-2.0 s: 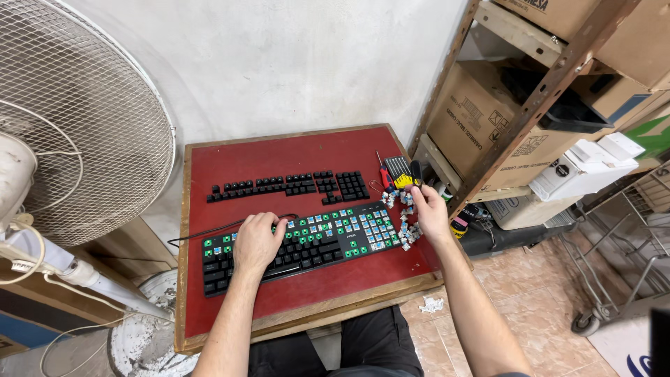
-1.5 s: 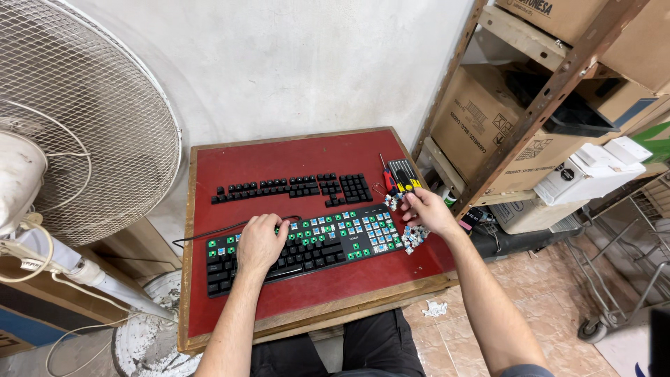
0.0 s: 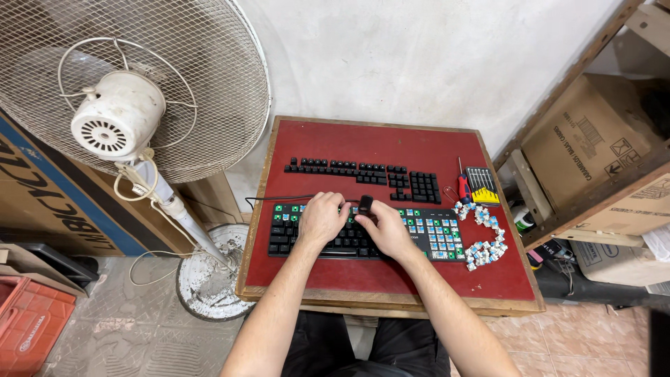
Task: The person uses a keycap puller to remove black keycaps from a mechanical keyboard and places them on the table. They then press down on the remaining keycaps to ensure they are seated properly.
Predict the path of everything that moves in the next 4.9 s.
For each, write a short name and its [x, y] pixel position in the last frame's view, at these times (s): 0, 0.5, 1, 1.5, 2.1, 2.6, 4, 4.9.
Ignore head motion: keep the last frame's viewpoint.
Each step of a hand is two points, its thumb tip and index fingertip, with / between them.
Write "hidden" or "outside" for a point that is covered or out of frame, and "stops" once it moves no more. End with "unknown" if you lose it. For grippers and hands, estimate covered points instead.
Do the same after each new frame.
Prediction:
black-handled keycap puller: [365, 204] [383, 188] [384, 185] [361, 193] [365, 193] [357, 196] [394, 183] [394, 183]
black keycap: hidden [352, 209] [353, 204] [351, 204] [348, 203] hidden [352, 179] [352, 179]
left hand: [347, 206]/[341, 209] [357, 218]/[356, 202] [354, 210]/[351, 202] [353, 209]/[354, 205] [351, 206]/[350, 198] [349, 210]/[352, 202] [348, 184]/[347, 181] [352, 182]/[348, 180]
right hand: [357, 217]/[357, 209] [366, 193]/[366, 189] [375, 199]/[372, 199] [354, 204]/[355, 209] [357, 204]/[356, 203] [349, 207]/[353, 208] [382, 193]/[382, 197] [382, 192]/[381, 197]

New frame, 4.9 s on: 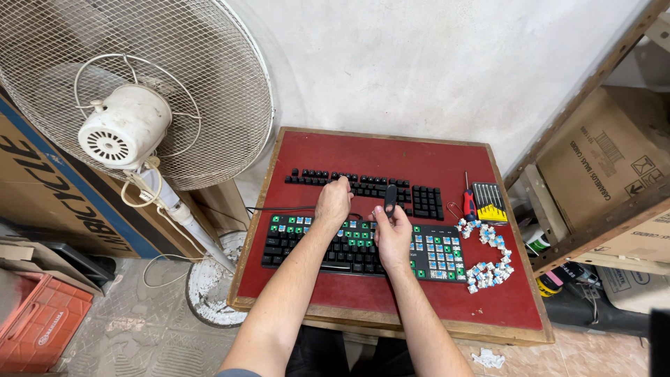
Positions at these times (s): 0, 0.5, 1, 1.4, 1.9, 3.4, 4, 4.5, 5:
black-handled keycap puller: [390, 198] [391, 198] [391, 199] [386, 197] [386, 206] [349, 216] [354, 224] [387, 210] [397, 210]
left hand: [351, 195]/[347, 193] [352, 195]/[346, 193] [353, 196]/[346, 194] [355, 207]/[347, 201] [348, 221]/[342, 221] [342, 214]/[336, 221] [341, 213]/[334, 221] [347, 234]/[349, 217] [351, 227]/[349, 217]
right hand: [378, 207]/[377, 212] [378, 207]/[378, 212] [378, 208]/[378, 212] [369, 209]/[377, 211] [378, 219]/[385, 218] [337, 226]/[344, 221] [340, 230]/[341, 229] [368, 212]/[366, 209] [380, 209]/[375, 215]

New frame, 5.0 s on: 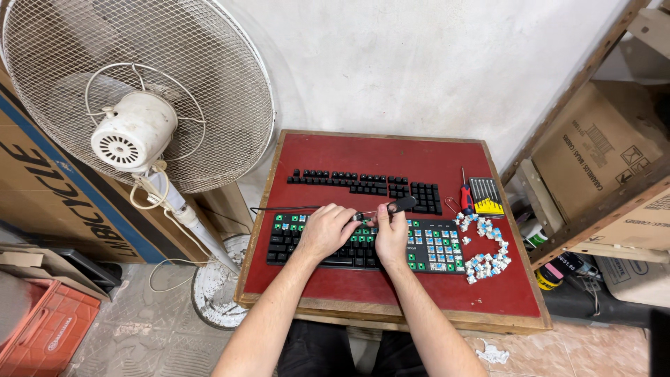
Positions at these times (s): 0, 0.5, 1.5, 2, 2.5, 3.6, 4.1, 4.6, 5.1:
black-handled keycap puller: [401, 205] [406, 206] [382, 195] [358, 207] [377, 195] stops
black keycap: [358, 217] [362, 220] [353, 219] [347, 213] [341, 208] [345, 189] stops
left hand: [357, 222]/[355, 213] [360, 226]/[358, 216] [355, 223]/[348, 221] [352, 223]/[351, 208] [342, 215]/[342, 204] [344, 193]/[341, 191] [346, 193]/[341, 191] [347, 195]/[341, 192] [347, 213]/[340, 216]
right hand: [384, 205]/[380, 210] [393, 205]/[384, 214] [373, 205]/[366, 213] [353, 217]/[353, 214] [377, 207]/[376, 206] [378, 207]/[378, 206] [377, 207]/[378, 206] stops

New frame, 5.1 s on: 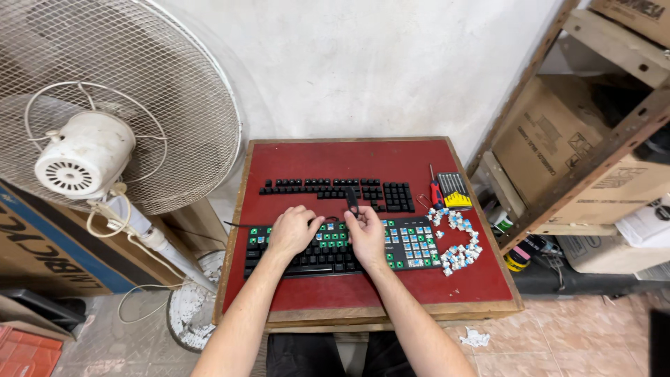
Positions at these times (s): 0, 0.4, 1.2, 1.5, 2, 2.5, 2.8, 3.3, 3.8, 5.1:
black-handled keycap puller: [352, 199] [382, 208] [421, 206] [396, 201] [392, 202] [375, 197] [324, 217] [311, 231] [313, 234] [352, 214]
left hand: [321, 219]/[315, 222] [319, 221]/[315, 221] [319, 220]/[316, 221] [316, 221]/[315, 222] [314, 224]/[311, 226] [309, 225]/[304, 228] [308, 225]/[303, 227] [306, 224]/[301, 226] [306, 224]/[300, 227] [304, 229]/[302, 217]
right hand: [347, 214]/[349, 211] [384, 223]/[385, 219] [421, 218]/[422, 214] [396, 212]/[399, 211] [393, 214]/[396, 215] [380, 211]/[377, 207] [315, 231]/[319, 225] [304, 243]/[310, 236] [303, 243]/[307, 243] [334, 218]/[334, 222]

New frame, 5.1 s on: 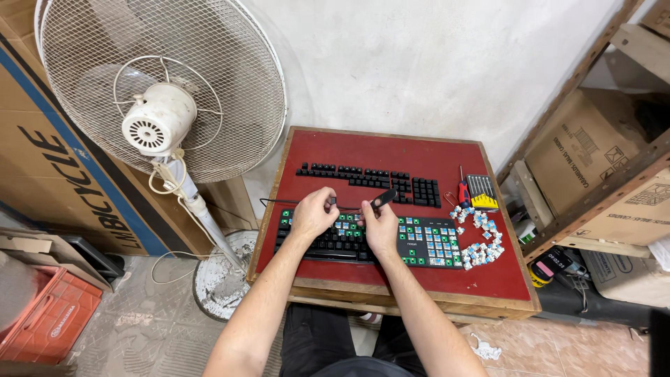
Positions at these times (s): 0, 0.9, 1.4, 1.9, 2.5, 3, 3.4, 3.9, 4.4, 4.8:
black-handled keycap puller: [382, 200] [383, 200] [383, 200] [384, 201] [385, 201] [385, 200] [385, 201] [378, 202] [349, 219] [344, 222]
black keycap: [331, 201] [344, 182] [346, 181] [347, 185] [346, 181] [345, 181] [345, 181] hidden hidden hidden
left hand: [335, 209]/[335, 198] [343, 188]/[341, 181] [342, 188]/[342, 183] [348, 194]/[347, 184] [345, 186]/[344, 181] [344, 185]/[343, 180] [344, 185]/[342, 181] [347, 189]/[343, 185] [339, 206]/[331, 208] [339, 206]/[330, 208]
right hand: [365, 201]/[364, 206] [366, 203]/[365, 207] [366, 203]/[366, 207] [366, 203]/[365, 208] [367, 204]/[366, 208] [367, 204]/[366, 208] [366, 204]/[365, 209] [361, 206]/[361, 210] [334, 225]/[334, 222] [330, 230]/[331, 226]

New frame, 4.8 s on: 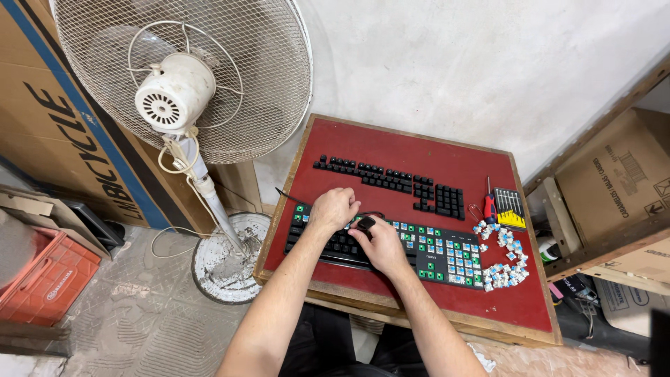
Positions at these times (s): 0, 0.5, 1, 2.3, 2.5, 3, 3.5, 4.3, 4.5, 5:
black-handled keycap puller: [365, 224] [404, 209] [411, 210] [384, 196] [403, 196] [380, 200] [403, 193] [397, 193] stops
black keycap: hidden [368, 218] [374, 213] [370, 207] [370, 206] [365, 200] [360, 195] [357, 179] stops
left hand: [359, 205]/[349, 206] [353, 198]/[341, 200] [367, 222]/[373, 204] [373, 212]/[375, 207] [370, 209]/[369, 207] [371, 214]/[374, 205] [363, 200]/[359, 191] [357, 184]/[351, 179] [356, 182]/[352, 180] [351, 187]/[353, 180]
right hand: [350, 231]/[351, 227] [382, 209]/[380, 210] [390, 207]/[386, 206] [375, 209]/[377, 211] [385, 210]/[389, 209] [370, 214]/[374, 209] [399, 208]/[399, 203] [395, 207]/[394, 204] stops

